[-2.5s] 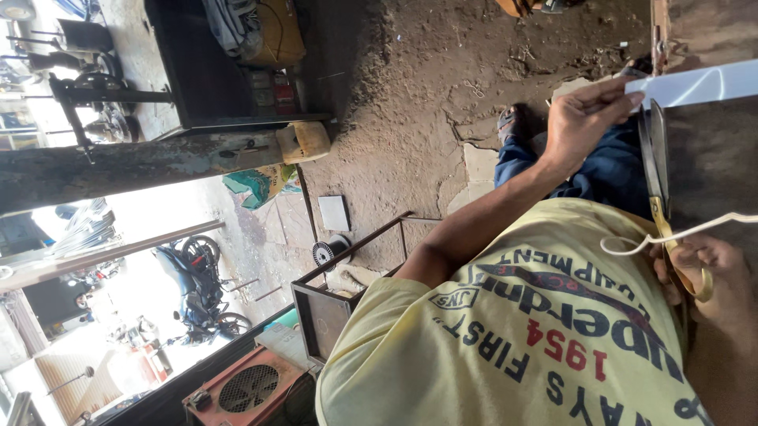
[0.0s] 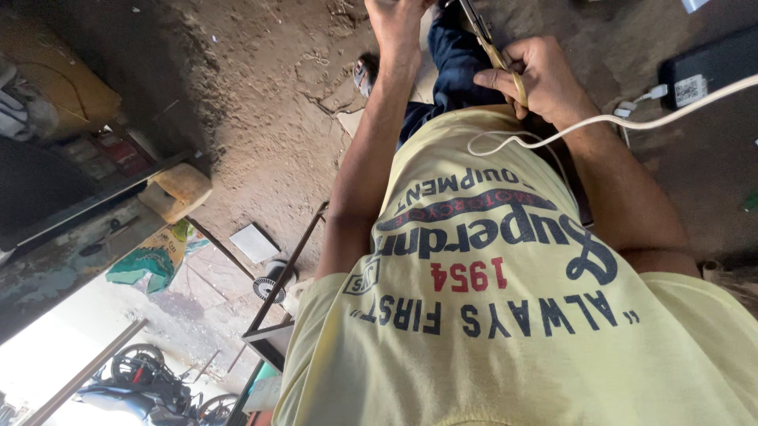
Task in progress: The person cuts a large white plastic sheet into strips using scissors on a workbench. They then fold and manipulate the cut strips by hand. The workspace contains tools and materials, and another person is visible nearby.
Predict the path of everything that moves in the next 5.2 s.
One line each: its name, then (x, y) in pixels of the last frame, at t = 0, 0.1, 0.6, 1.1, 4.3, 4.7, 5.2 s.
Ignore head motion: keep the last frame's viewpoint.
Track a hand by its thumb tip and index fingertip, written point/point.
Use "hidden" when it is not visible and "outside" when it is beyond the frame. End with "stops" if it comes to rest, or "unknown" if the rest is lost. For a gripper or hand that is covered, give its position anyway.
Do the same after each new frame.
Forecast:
large brass-handled scissors: (489, 50) (491, 32) hidden hidden hidden hidden hidden
small white plastic piece: hidden hidden (408, 20) (480, 25) hidden hidden hidden
left hand: outside outside (406, 30)/(401, 4) (477, 41)/(488, 28) (494, 32)/(478, 31) (528, 46)/outside (545, 42)/outside
right hand: (475, 78)/(496, 85) (479, 59)/(504, 64) outside (545, 44)/(547, 38) (513, 38)/(525, 55) (537, 67)/(579, 29) (562, 72)/(598, 33)

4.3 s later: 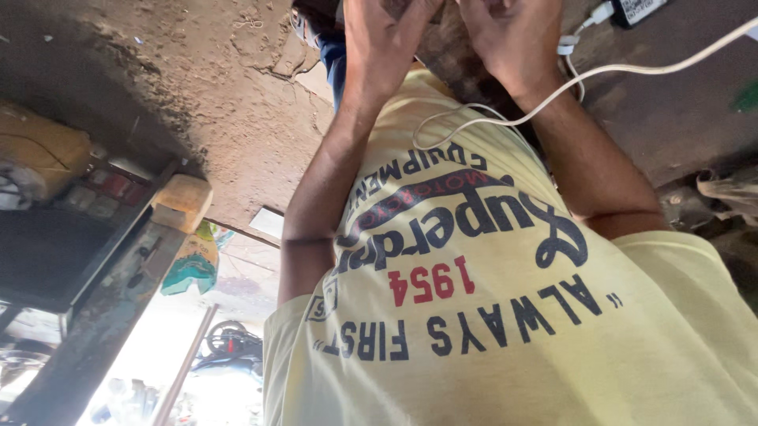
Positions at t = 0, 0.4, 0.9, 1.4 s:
right hand: outside/(481, 3) (498, 13)/outside (529, 11)/outside outside

